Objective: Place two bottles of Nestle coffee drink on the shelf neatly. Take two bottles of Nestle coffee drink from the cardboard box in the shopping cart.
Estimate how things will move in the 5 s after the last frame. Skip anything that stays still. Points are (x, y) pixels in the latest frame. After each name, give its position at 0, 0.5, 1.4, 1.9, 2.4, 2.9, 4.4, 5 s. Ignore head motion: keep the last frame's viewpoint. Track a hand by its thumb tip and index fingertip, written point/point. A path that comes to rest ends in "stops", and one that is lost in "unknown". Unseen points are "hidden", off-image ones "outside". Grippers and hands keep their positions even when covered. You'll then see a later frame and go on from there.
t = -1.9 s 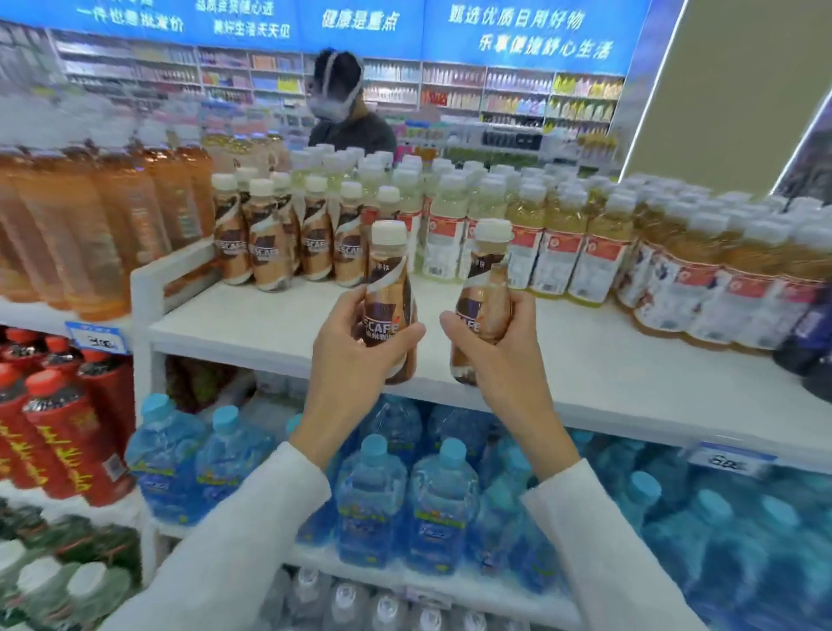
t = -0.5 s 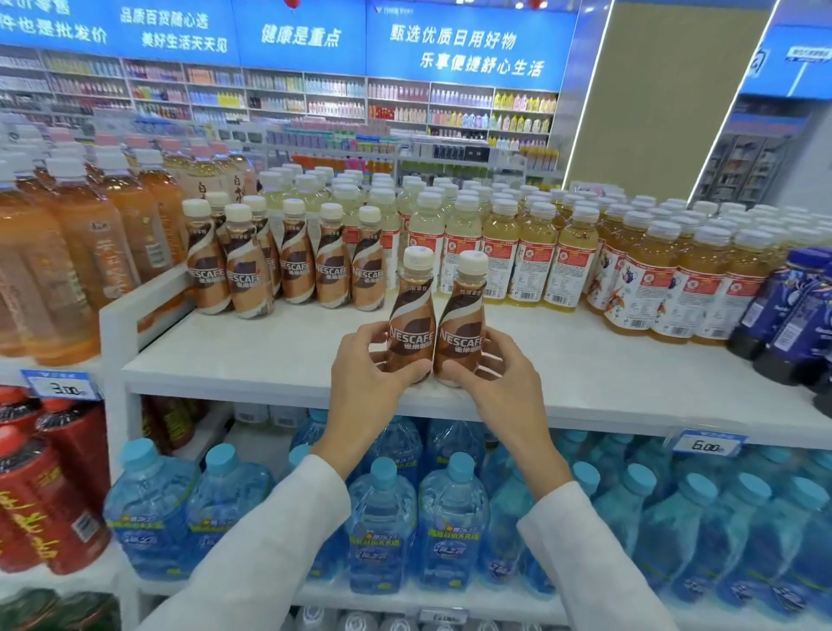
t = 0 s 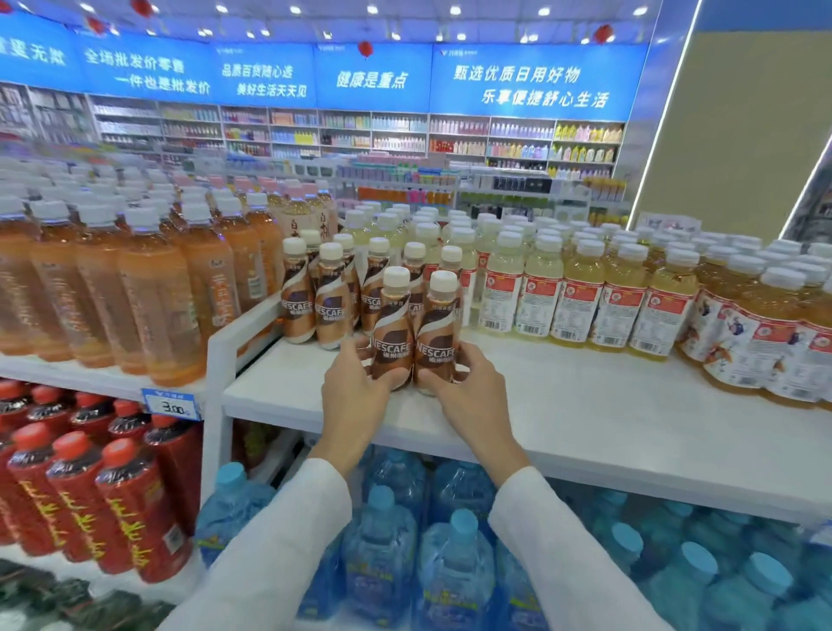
brown Nescafe coffee bottle: (393, 329) (365, 302) stops
brown Nescafe coffee bottle: (437, 333) (404, 308) stops
left hand: (404, 367)/(374, 342) (376, 339)/(354, 323) (376, 332)/(350, 316) (366, 358)/(344, 349) outside/(239, 600) outside outside outside
right hand: (417, 369)/(436, 341) (392, 344)/(412, 324) (391, 340)/(412, 316) (417, 381)/(434, 354) (350, 614)/(346, 565) outside outside outside

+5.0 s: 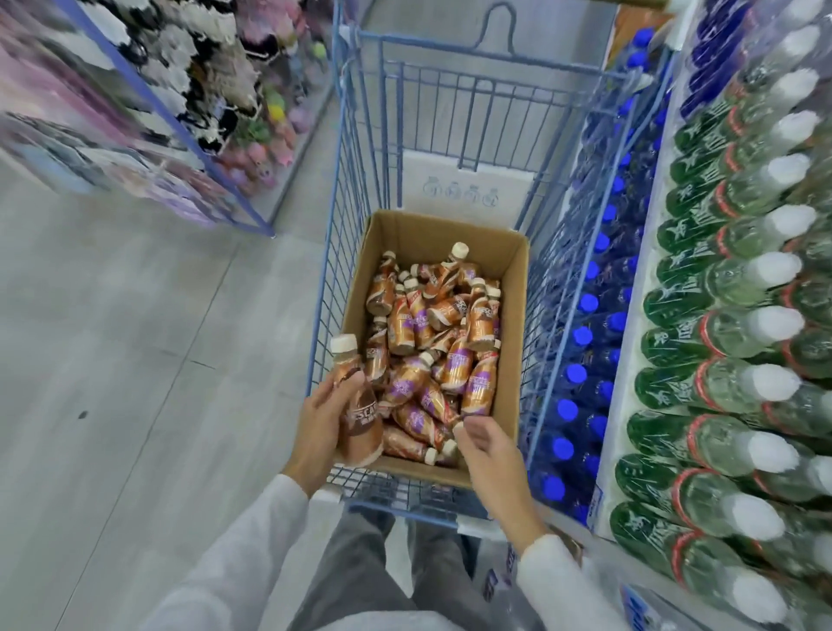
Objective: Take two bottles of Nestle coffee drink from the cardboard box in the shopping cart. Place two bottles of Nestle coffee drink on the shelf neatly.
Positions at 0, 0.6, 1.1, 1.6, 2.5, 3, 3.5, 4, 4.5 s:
brown Nescafe coffee bottle: (355, 403) (259, 461) (275, 440) (385, 406) hidden hidden hidden hidden hidden
brown Nescafe coffee bottle: (358, 407) (358, 411) (355, 387) (507, 427) hidden hidden hidden hidden hidden
left hand: (357, 377)/(359, 369) (261, 433)/(269, 417) (279, 409)/(288, 393) (418, 374)/(428, 332) unknown
right hand: (446, 427)/(447, 419) (355, 415)/(356, 387) (353, 393)/(359, 368) (525, 415)/(539, 387) unknown

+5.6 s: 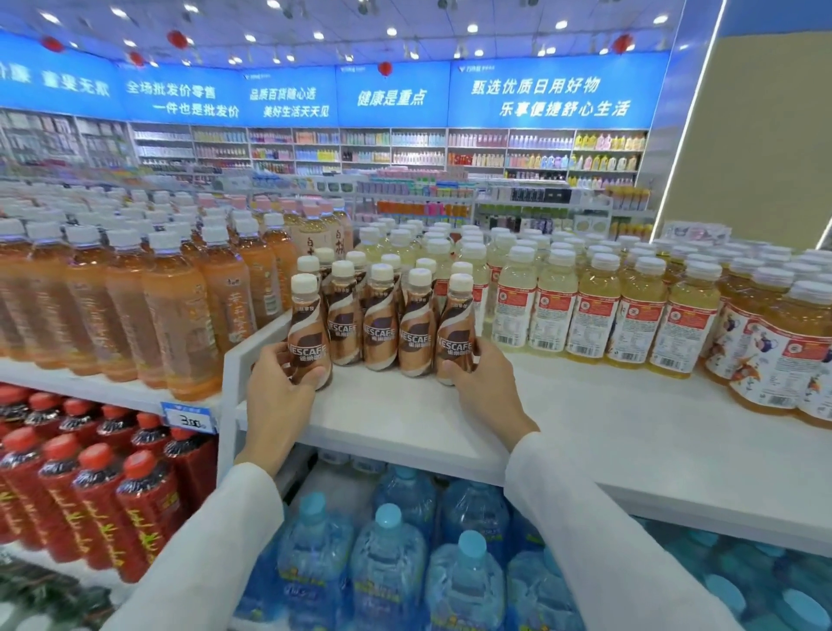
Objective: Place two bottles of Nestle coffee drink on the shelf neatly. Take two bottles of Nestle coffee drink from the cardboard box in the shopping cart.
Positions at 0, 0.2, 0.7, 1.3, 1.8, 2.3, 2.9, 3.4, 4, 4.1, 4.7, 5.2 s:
brown Nescafe coffee bottle: (308, 332) (299, 327) (293, 322) stops
left hand: (322, 366)/(289, 343) (314, 361)/(281, 339) (305, 356)/(274, 338) (303, 353)/(271, 338) (314, 401)/(281, 386) outside outside outside outside outside outside outside
right hand: (446, 362)/(460, 339) (446, 360)/(459, 336) (445, 358)/(460, 330) (444, 359)/(462, 329) (455, 395)/(476, 364) outside/(373, 626) outside outside outside outside outside outside

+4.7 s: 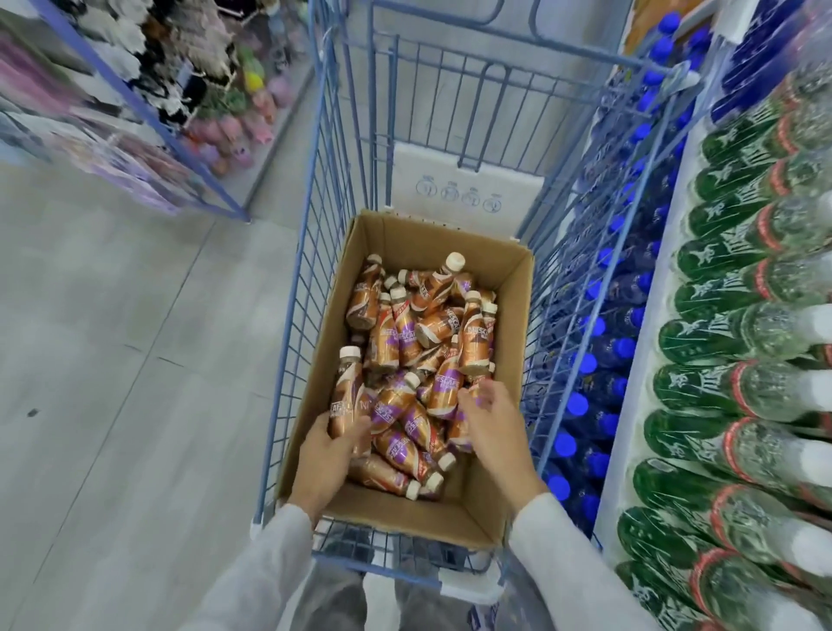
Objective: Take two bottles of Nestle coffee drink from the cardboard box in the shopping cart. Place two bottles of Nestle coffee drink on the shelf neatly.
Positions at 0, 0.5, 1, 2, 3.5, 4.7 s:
brown Nescafe coffee bottle: (347, 397) (334, 438) (364, 444) hidden hidden hidden
brown Nescafe coffee bottle: (474, 337) (472, 322) (484, 388) hidden hidden hidden
left hand: (367, 414)/(349, 411) (353, 456)/(337, 444) (383, 486)/(373, 444) unknown
right hand: (461, 386)/(469, 385) (453, 344)/(491, 333) (446, 408)/(481, 398) unknown

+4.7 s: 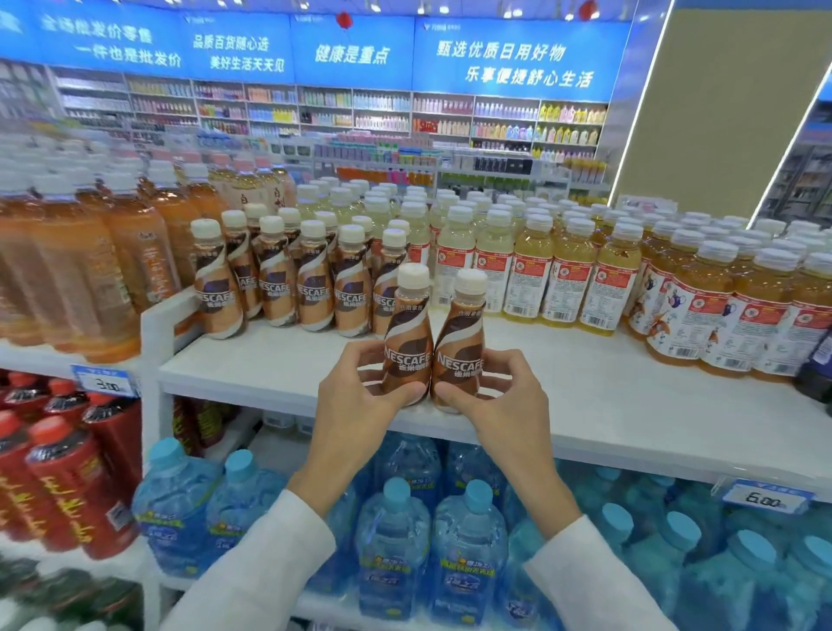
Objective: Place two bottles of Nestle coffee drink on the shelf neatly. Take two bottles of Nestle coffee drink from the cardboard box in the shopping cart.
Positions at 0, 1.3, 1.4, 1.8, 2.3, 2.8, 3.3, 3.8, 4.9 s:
brown Nescafe coffee bottle: (408, 334) (245, 285) stops
brown Nescafe coffee bottle: (459, 341) (292, 288) stops
left hand: (416, 385)/(383, 348) (265, 323)/(234, 308) (263, 323)/(233, 309) (261, 321)/(230, 308) (263, 332)/(230, 317) (181, 550)/(169, 529) outside outside outside
right hand: (426, 383)/(464, 356) (272, 327)/(312, 308) (272, 326)/(314, 308) (269, 327)/(311, 305) (277, 342)/(323, 309) (283, 514)/(283, 478) outside outside outside

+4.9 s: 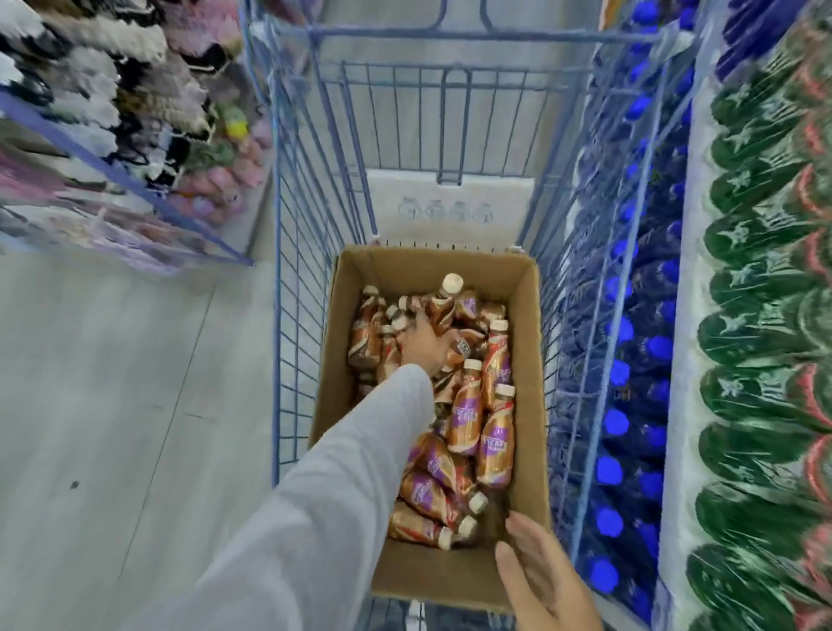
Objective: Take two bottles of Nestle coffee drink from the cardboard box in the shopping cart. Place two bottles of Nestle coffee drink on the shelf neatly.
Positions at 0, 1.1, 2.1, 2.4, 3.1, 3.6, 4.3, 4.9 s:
brown Nescafe coffee bottle: (439, 308) (357, 481) (336, 550) outside hidden hidden hidden hidden
brown Nescafe coffee bottle: (462, 345) (438, 355) (543, 491) outside hidden hidden hidden hidden
left hand: (453, 330)/(417, 310) (393, 502)/(351, 499) outside/(330, 586) outside unknown
right hand: (486, 552)/(497, 525) (427, 330)/(465, 351) (501, 568)/(547, 503) outside unknown

